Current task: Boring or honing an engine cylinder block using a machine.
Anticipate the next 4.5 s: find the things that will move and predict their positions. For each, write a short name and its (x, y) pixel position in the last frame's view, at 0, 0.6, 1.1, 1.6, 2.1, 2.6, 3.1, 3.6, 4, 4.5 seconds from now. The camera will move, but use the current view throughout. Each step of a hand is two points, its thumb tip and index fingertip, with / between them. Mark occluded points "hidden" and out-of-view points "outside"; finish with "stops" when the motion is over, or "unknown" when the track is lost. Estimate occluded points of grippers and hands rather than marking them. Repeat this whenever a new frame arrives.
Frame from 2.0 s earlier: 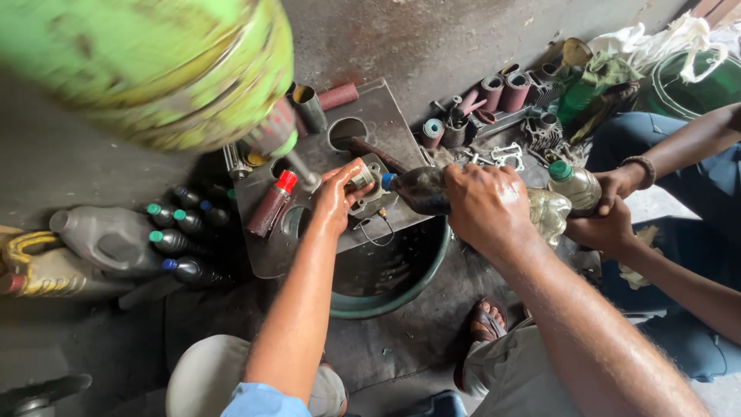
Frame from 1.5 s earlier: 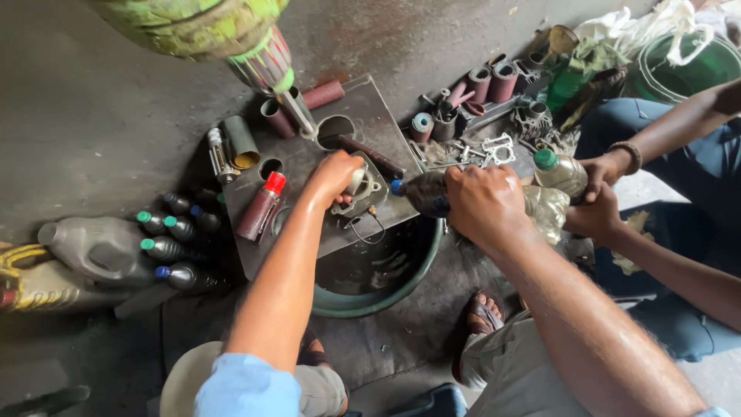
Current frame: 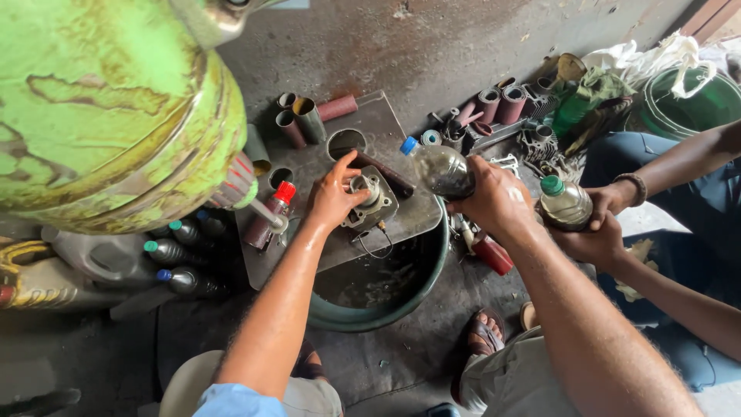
blue-capped clear bottle of dark oil: (443, 170) (446, 166) (380, 124) (377, 132) stops
metal engine cylinder block: (374, 204) (374, 204) (374, 204) (370, 214) (366, 214) (362, 227) (375, 226) (372, 237) (367, 220) (344, 225)
left hand: (368, 193)/(356, 154) (375, 207)/(366, 163) (363, 209)/(361, 176) (373, 209)/(358, 177) (366, 213)/(346, 184) (363, 199)/(357, 185) (372, 186)/(374, 186) (365, 190)/(364, 189) (369, 210)/(353, 188) (366, 213)/(353, 190)
right hand: (448, 211)/(467, 167) (448, 199)/(470, 159) (375, 141)/(400, 109) (381, 206)/(393, 182) (378, 211)/(390, 190) (375, 219)/(389, 203) (386, 209)/(379, 180) (389, 191)/(391, 181) (400, 198)/(420, 181) (410, 199)/(417, 181)

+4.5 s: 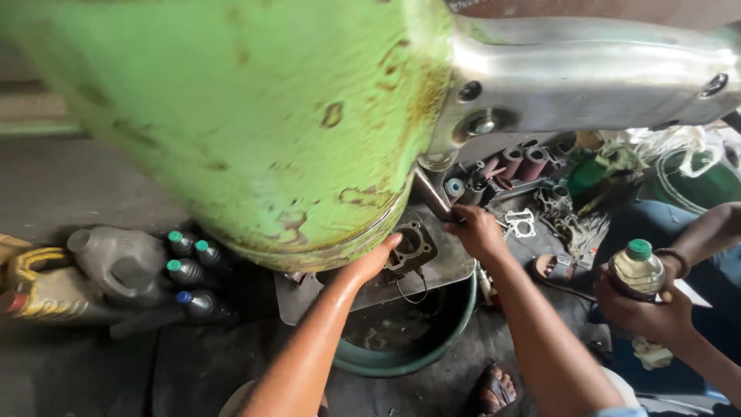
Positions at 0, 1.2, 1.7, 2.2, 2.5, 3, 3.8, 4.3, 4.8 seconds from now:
metal engine cylinder block: (409, 246) (402, 259) (402, 259) (402, 259) (402, 259) (402, 259) (402, 259) (418, 282) (410, 276)
small metal piston: hidden hidden hidden hidden hidden hidden (350, 296) (365, 270) (365, 270)
dark brown rod: (434, 195) (403, 225) (394, 230) (400, 232) hidden hidden (450, 250) stops
left hand: (404, 239)/(390, 216) (423, 238)/(402, 219) (423, 239)/(402, 217) (419, 317)/(421, 315) (382, 289)/(384, 285) (364, 329)/(356, 324) (360, 296)/(342, 272) (355, 275)/(352, 251) (328, 275)/(299, 251)
right hand: (443, 230)/(449, 214) (410, 155)/(413, 148) (387, 193)/(370, 144) (386, 128)/(388, 103) (374, 233)/(385, 217) (410, 346)/(413, 317) (466, 278)/(472, 253) (425, 263)/(426, 238) (483, 236)/(478, 221)

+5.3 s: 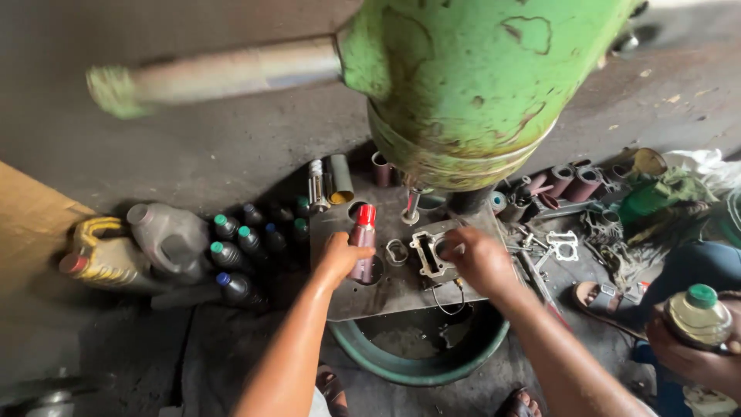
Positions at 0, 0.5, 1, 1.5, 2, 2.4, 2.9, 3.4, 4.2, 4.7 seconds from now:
metal engine cylinder block: (437, 256) (437, 256) (437, 256) (437, 256) (442, 235) (442, 239) (438, 246) stops
red-topped honing tool with maroon sandpaper: (362, 243) (440, 251) (453, 254) (438, 248) (454, 272) (462, 293) (462, 276) (465, 238) (458, 222) (457, 212)
left hand: (372, 253)/(357, 246) (437, 262)/(438, 255) (449, 267)/(450, 239) (449, 259)/(442, 239) (459, 293)/(461, 268) (475, 311)/(472, 281) (465, 299)/(470, 278) (470, 263)/(459, 233) (461, 240)/(452, 207) (454, 240)/(446, 214)
right hand: (447, 256)/(447, 234) (447, 273)/(443, 249) (468, 267)/(444, 255) (457, 260)/(448, 234) (468, 240)/(462, 221) (455, 240)/(458, 244) (471, 265)/(455, 224) (465, 253)/(461, 210) (488, 238)/(481, 202) (453, 218)/(463, 188)

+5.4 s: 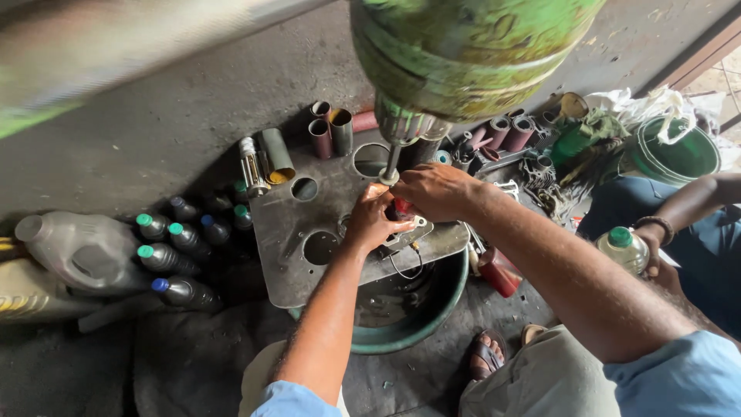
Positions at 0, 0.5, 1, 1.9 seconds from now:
red-topped honing tool with maroon sandpaper: (398, 210) (397, 209) (390, 214) (398, 179)
left hand: (412, 227)/(401, 196) (407, 224)/(393, 193) (406, 232)/(398, 204) (395, 181)/(394, 152)
right hand: (404, 213)/(400, 195) (401, 211)/(401, 200) (394, 213)/(404, 206) (429, 226)/(423, 208)

